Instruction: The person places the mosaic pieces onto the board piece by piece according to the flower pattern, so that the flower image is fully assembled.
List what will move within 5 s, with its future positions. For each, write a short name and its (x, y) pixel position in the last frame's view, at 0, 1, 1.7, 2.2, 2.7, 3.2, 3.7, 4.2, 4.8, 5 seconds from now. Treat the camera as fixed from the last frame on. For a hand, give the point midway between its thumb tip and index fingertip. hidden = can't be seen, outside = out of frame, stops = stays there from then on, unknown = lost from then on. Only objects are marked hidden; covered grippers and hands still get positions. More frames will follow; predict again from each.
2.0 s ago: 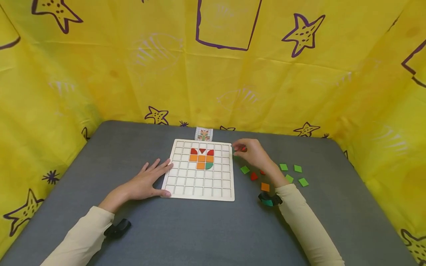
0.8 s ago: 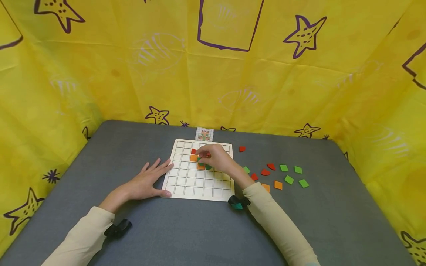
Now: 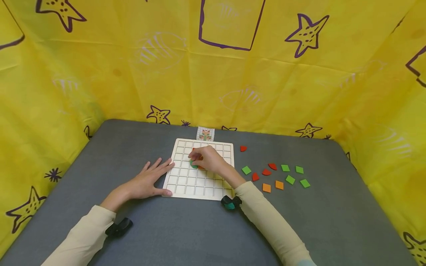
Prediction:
light green square tile: (246, 170) (246, 170) (246, 170) (246, 170) (248, 169) (243, 165) (230, 167) (212, 168) (202, 172) (202, 172)
right hand: (187, 162) (195, 163) (221, 162) (239, 166) (243, 169) (240, 164) (227, 167) (208, 167) (197, 171) (197, 171)

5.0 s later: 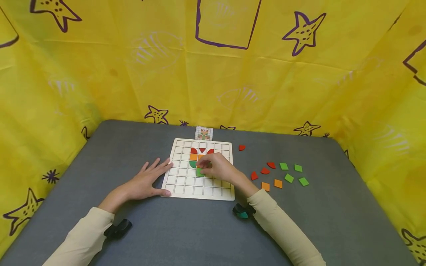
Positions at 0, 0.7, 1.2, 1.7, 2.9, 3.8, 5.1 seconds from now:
red quarter-circle tile: (242, 147) (242, 147) (242, 147) (242, 147) (248, 150) (244, 150) (210, 172)
right hand: (195, 171) (195, 172) (204, 166) (226, 153) (242, 149) (239, 152) (206, 170)

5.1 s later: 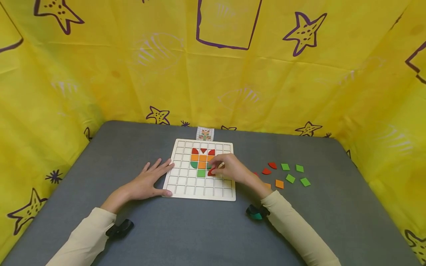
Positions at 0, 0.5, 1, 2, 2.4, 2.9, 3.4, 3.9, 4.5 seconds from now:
red quarter-circle tile: (256, 174) (256, 174) (256, 174) (256, 174) (256, 174) (256, 177) (250, 172) (237, 169) (222, 169)
right hand: (207, 171) (206, 173) (206, 173) (244, 168) (250, 176) (251, 176) (245, 171) (232, 170) (217, 169)

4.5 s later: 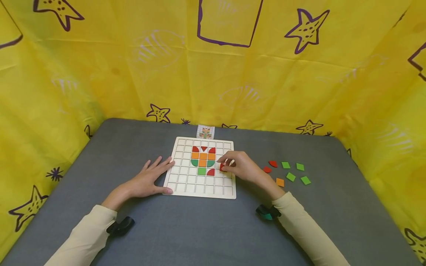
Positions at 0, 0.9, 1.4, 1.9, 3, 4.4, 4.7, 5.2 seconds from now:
red quarter-circle tile: (223, 167) (202, 167) (195, 168) (192, 171) stops
right hand: (218, 167) (196, 167) (189, 167) (186, 168) (196, 167) (282, 160) (284, 163) (287, 163)

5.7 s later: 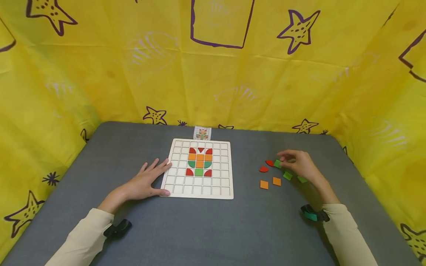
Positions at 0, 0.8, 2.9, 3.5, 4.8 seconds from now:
light green square tile: (278, 164) (254, 163) (216, 173) stops
right hand: (278, 161) (252, 160) (212, 171) (220, 168) (277, 163)

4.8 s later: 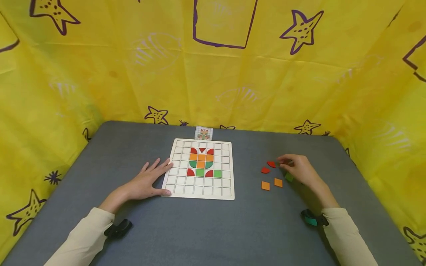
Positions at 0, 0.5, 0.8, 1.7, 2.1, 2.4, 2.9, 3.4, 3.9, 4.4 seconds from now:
light green square tile: (298, 167) (298, 167) (299, 167) (289, 164) (268, 162) (254, 163) (241, 162) (226, 164) (213, 161) (202, 162)
right hand: (278, 164) (298, 165) (299, 165) (289, 161) (268, 160) (253, 160) (239, 160) (224, 161) (210, 158) (198, 159)

